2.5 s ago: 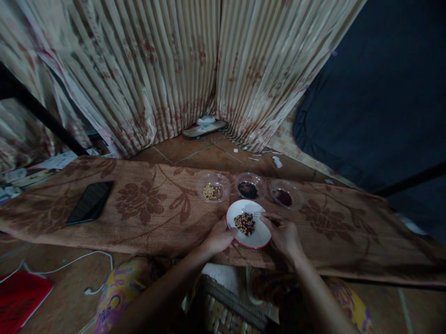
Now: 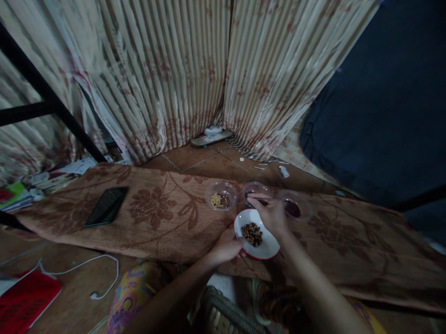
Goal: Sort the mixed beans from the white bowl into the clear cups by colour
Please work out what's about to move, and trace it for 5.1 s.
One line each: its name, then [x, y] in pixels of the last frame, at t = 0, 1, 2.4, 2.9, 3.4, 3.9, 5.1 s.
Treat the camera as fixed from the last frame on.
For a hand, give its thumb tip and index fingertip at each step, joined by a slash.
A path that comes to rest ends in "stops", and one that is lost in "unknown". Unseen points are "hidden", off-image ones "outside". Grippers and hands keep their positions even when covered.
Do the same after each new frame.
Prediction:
metal tweezers: [249, 199] [276, 237] [242, 195] [282, 233] [279, 237] [277, 236] hidden
right hand: [250, 200]/[249, 199] [273, 238]/[270, 235] [243, 196]/[241, 195] [279, 231]/[278, 229] [276, 236]/[275, 234] [275, 236]/[273, 235] unknown

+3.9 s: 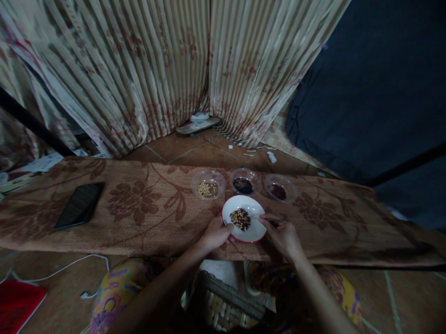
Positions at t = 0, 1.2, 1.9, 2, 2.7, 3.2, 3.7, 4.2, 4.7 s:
metal tweezers: [263, 220] hidden [267, 222] [267, 222] [266, 222] [265, 223] [266, 223] [245, 186] [272, 214]

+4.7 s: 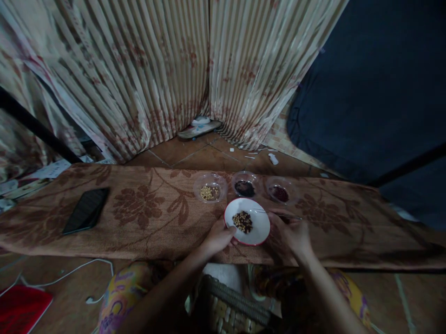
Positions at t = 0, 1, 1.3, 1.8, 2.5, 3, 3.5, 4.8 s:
metal tweezers: [274, 216] [266, 225] [267, 226] [265, 225] [265, 226] [266, 226] [250, 192] [268, 225]
right hand: [269, 213]/[268, 211] [265, 226]/[263, 224] [266, 227]/[263, 225] [263, 226]/[261, 224] [263, 227]/[261, 225] [264, 227]/[261, 226] [250, 194]/[246, 193] [266, 225]/[264, 223]

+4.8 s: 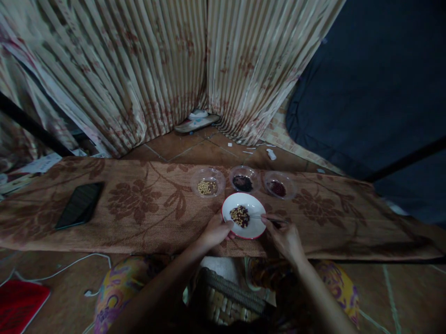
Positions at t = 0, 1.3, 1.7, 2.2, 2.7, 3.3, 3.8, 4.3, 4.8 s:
metal tweezers: [266, 219] [303, 188] [278, 213] [268, 219] [265, 220] [263, 219] [264, 221] [300, 192] [286, 213]
right hand: [263, 219]/[261, 218] [302, 187]/[299, 189] [278, 212]/[275, 209] [267, 219]/[262, 218] [262, 220]/[259, 220] [261, 221]/[257, 219] [261, 222]/[257, 220] [297, 193]/[293, 193] [284, 211]/[281, 209]

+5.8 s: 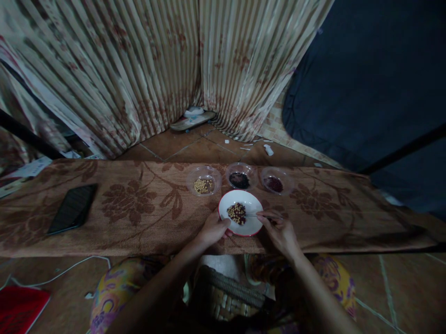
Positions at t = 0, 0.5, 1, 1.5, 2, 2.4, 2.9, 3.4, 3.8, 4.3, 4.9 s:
metal tweezers: [261, 216] [261, 216] [262, 216] [303, 180] [261, 216] [260, 216] [260, 217] [262, 204] [233, 181] [260, 208] [259, 214]
right hand: [260, 217]/[256, 216] [259, 217]/[256, 216] [260, 218]/[257, 217] [303, 178]/[300, 179] [260, 217]/[257, 216] [257, 217]/[255, 216] [258, 218]/[255, 217] [260, 203]/[257, 202] [233, 180]/[229, 179] [257, 208]/[256, 206] [256, 214]/[255, 212]

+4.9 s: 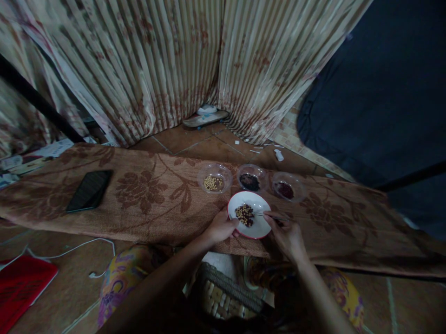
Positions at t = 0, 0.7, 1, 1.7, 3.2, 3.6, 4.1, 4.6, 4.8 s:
metal tweezers: [268, 217] [268, 219] [267, 217] [266, 217] [274, 208] [266, 210] stops
right hand: [267, 217]/[264, 215] [266, 219]/[264, 217] [266, 219]/[263, 216] [265, 218]/[262, 216] [272, 206]/[268, 204] [263, 210]/[259, 208] stops

